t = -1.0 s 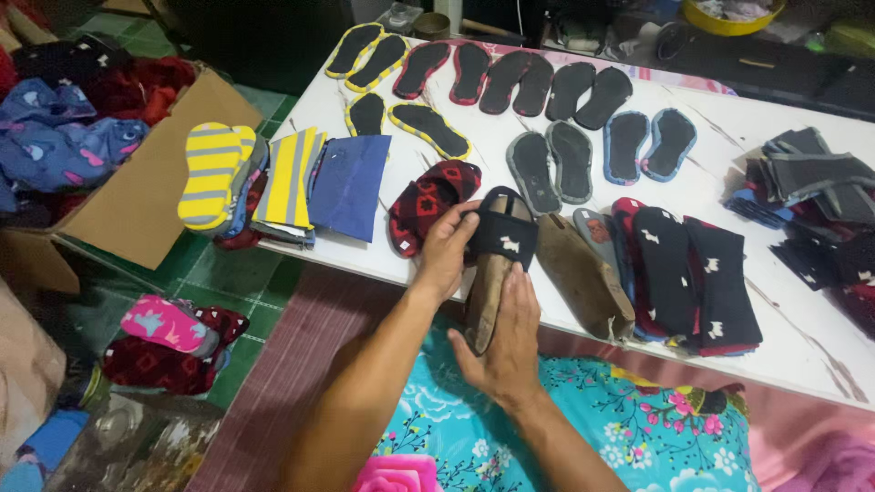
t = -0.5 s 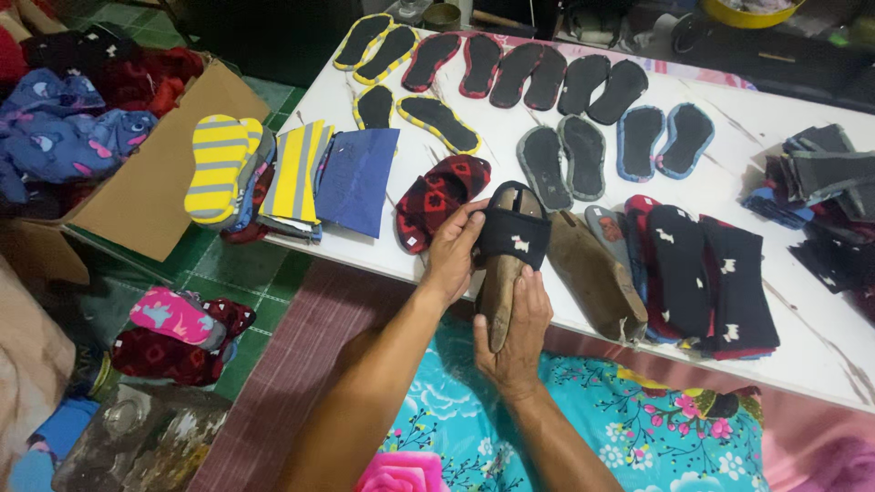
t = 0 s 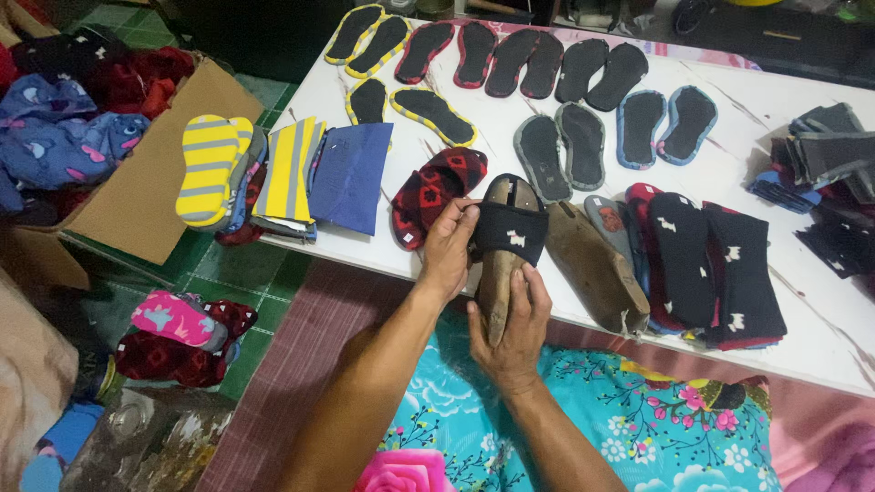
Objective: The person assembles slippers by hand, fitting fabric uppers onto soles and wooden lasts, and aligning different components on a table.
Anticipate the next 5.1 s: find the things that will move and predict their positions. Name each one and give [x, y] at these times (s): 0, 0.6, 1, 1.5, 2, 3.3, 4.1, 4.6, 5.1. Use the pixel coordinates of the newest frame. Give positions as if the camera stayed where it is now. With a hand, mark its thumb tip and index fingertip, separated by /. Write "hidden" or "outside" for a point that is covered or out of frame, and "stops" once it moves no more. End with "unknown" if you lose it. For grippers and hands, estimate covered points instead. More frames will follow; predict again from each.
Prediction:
black dog-print slipper on wooden last: [505, 253] [505, 254] [503, 253] [505, 251] [505, 251] [508, 257] [523, 269] stops
left hand: [474, 208]/[485, 204] [461, 203]/[466, 208] [465, 201]/[471, 204] [472, 200]/[480, 199] [484, 199]/[496, 196] [494, 269]/[500, 238] [486, 241]/[510, 255] [495, 252]/[512, 251] [496, 246]/[522, 257]
right hand: [473, 304]/[519, 272] [479, 309]/[518, 281] [479, 310]/[518, 284] [478, 309]/[517, 284] [479, 309]/[515, 282] [484, 310]/[528, 274] [553, 260]/[535, 230] [556, 254]/[532, 225] [554, 259]/[534, 220]

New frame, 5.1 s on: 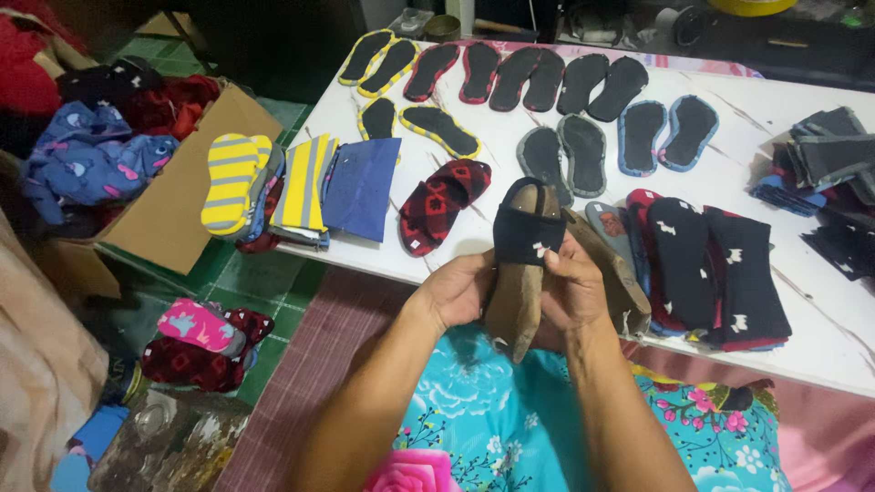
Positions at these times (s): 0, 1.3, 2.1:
black dog-print slipper on wooden last: [522, 265] [521, 251] [503, 247]
left hand: [498, 247]/[524, 258] [477, 220]/[492, 213] [491, 221]/[494, 189]
right hand: [551, 256]/[533, 220] [567, 212]/[538, 218] [529, 201]/[511, 194]

